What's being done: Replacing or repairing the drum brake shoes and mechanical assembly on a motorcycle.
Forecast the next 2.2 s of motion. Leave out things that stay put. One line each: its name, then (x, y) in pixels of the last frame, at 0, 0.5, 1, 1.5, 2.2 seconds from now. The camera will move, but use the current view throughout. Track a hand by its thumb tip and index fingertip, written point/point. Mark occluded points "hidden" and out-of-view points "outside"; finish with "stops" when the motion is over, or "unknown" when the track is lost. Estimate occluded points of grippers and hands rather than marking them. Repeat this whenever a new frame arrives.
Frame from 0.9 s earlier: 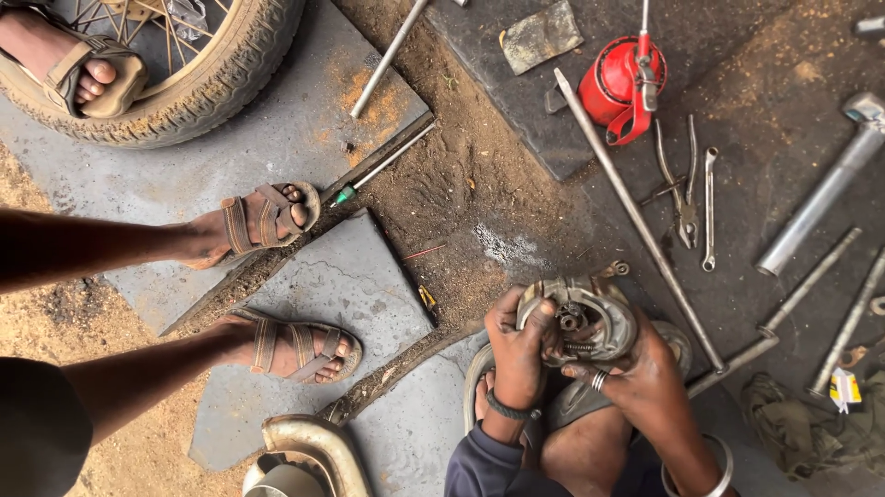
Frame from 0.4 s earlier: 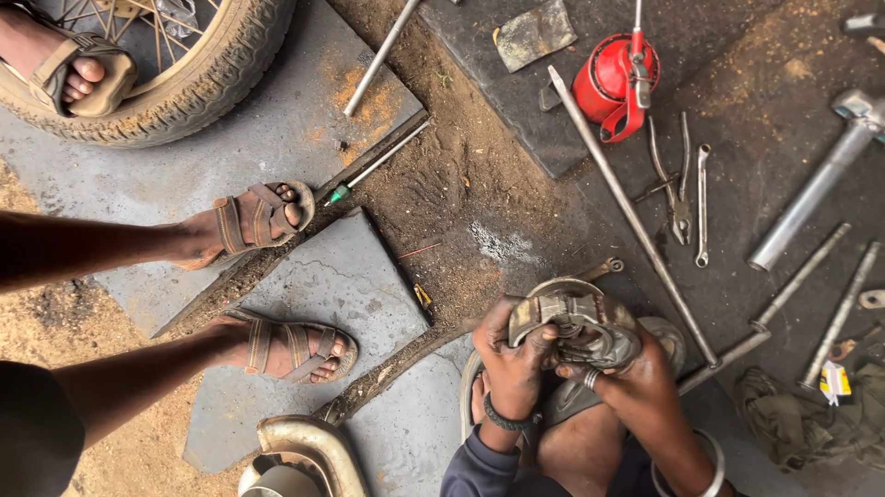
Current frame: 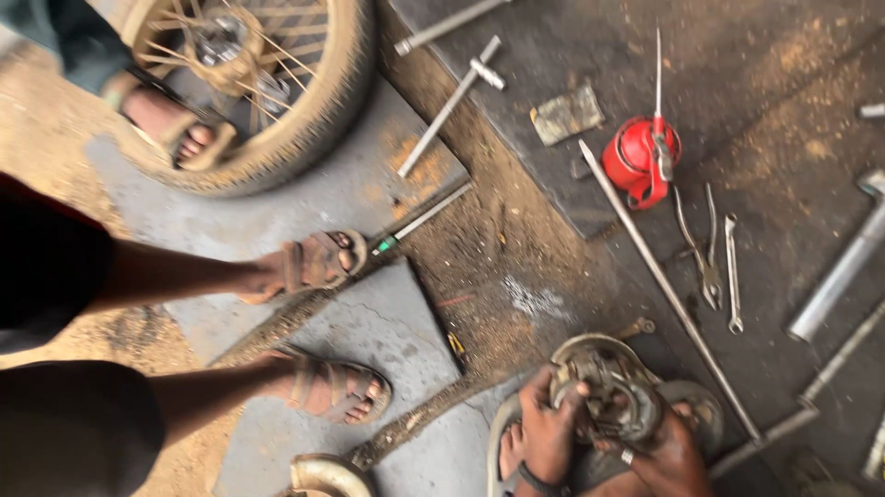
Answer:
drum brake shoe assembly: (606, 396) (590, 394) (615, 426) (642, 440) (642, 432)
left hand: (583, 387)/(569, 376) (565, 390)/(536, 368) (594, 405)/(574, 389) (623, 422)/(622, 421) (641, 417)/(624, 401)
right hand: (608, 444)/(623, 394) (593, 432)/(597, 388) (626, 450)/(630, 418) (652, 426)/(653, 402) (655, 420)/(649, 400)

